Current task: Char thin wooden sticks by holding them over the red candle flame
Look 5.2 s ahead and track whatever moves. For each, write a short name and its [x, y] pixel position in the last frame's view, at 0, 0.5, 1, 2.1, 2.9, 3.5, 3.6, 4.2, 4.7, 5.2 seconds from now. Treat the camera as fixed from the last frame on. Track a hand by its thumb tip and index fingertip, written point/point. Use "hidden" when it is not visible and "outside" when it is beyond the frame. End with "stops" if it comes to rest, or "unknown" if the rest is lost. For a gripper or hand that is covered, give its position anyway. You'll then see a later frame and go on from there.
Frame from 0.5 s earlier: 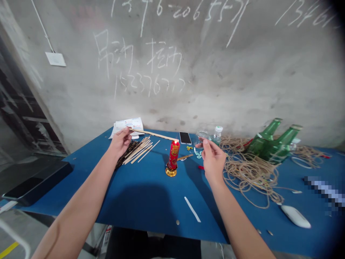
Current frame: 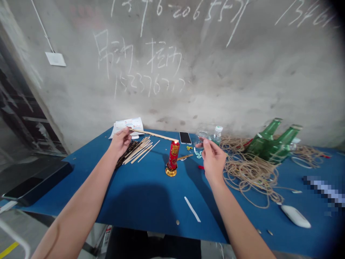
thin flat wooden stick: [154, 135] [154, 135] [154, 135] [163, 135] [171, 137] [176, 139] [176, 138] [179, 139] [183, 138] [189, 142]
left hand: [130, 127]/[130, 130] [130, 127]/[129, 130] [131, 127]/[131, 130] [139, 127]/[138, 131] [147, 130]/[146, 134] [151, 130]/[149, 137] [150, 130]/[150, 137] [153, 133]/[153, 133] [155, 134]/[155, 135] [160, 138]/[159, 138]
right hand: [206, 140]/[200, 139] [206, 140]/[200, 139] [206, 140]/[200, 139] [207, 140]/[201, 139] [197, 143]/[196, 140] [203, 141]/[202, 139] [203, 141]/[203, 139] [206, 140]/[205, 139] [199, 142]/[200, 137] [197, 143]/[195, 140]

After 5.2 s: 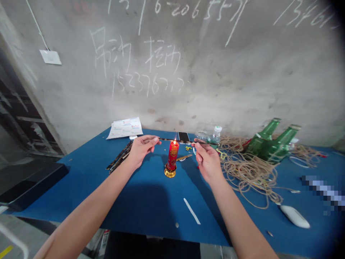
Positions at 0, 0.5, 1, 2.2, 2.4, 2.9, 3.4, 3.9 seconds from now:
thin flat wooden stick: [188, 142] [191, 144] [196, 141] [207, 142] stops
right hand: [196, 143]/[195, 140] [196, 143]/[193, 143] [202, 142]/[200, 142] [211, 140]/[209, 143] [211, 140]/[208, 142] [211, 140]/[208, 142] [209, 143]/[208, 140] [212, 143]/[212, 140]

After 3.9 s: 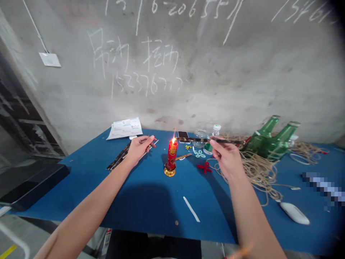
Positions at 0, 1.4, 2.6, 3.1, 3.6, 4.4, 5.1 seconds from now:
thin flat wooden stick: [206, 140] [207, 140] [193, 141] [191, 141] [188, 141] [186, 140] [185, 141]
left hand: [155, 136]/[156, 141] [155, 136]/[157, 142] [165, 142]/[164, 139] [165, 140]/[165, 138] [164, 138]/[163, 137] [161, 138]/[161, 136] [158, 138]/[158, 136]
right hand: [211, 141]/[210, 138] [211, 140]/[210, 138] [199, 140]/[197, 140] [197, 140]/[195, 141] [196, 141]/[193, 139] [197, 140]/[194, 140] [199, 140]/[196, 140]

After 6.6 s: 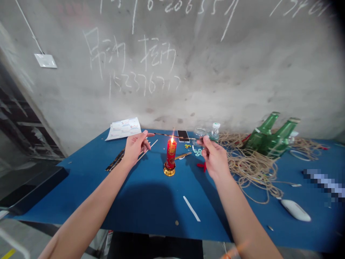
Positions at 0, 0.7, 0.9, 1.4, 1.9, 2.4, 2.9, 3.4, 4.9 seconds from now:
thin flat wooden stick: [177, 137] [175, 138] [177, 138] [182, 140] [179, 140] [175, 139] [171, 139] [169, 138] [167, 137]
left hand: [148, 131]/[153, 139] [146, 131]/[151, 138] [149, 133]/[153, 139] [157, 139]/[157, 137] [154, 138]/[154, 136] [150, 136]/[151, 134] [148, 134]/[149, 133] [148, 134]/[149, 131] [143, 132]/[144, 128]
right hand: [204, 136]/[200, 139] [204, 137]/[201, 140] [202, 138]/[199, 140] [199, 138]/[197, 139] [198, 139]/[195, 139] [196, 141]/[193, 140] [196, 141]/[192, 141] [195, 141]/[192, 141] [190, 143]/[187, 143]

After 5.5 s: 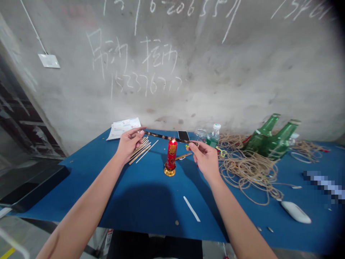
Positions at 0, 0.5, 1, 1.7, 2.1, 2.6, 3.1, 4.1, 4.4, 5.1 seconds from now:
left hand: [145, 132]/[146, 128] [146, 132]/[147, 130] [145, 133]/[146, 132] [145, 133]/[146, 132] [143, 132]/[144, 132] [144, 131]/[145, 131] [142, 130]/[142, 130] [137, 129]/[139, 129] stops
right hand: [191, 143]/[188, 143] [192, 143]/[189, 143] [195, 143]/[190, 146] [196, 142]/[190, 147] [195, 142]/[191, 146] [195, 142]/[191, 147] [196, 142]/[190, 145] [199, 141]/[191, 145] stops

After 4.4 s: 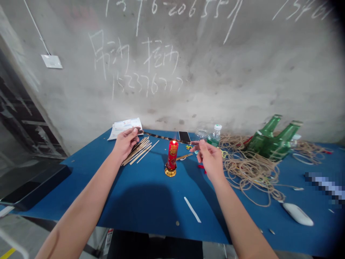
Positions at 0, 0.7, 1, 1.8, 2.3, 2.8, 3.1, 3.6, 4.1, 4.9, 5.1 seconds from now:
thin flat wooden stick: [163, 137] [162, 137] [162, 137] [161, 137] [159, 137] [158, 137] [158, 137] [157, 136] [156, 136] [154, 135] [153, 135]
left hand: [138, 129]/[140, 129] [136, 129]/[138, 129] [136, 129]/[138, 129] [134, 129]/[136, 129] [134, 128]/[135, 129] [132, 128]/[134, 129] [132, 128]/[133, 128] [131, 128]/[132, 128] [131, 128]/[132, 128] [129, 127]/[130, 128] [128, 127]/[129, 127]

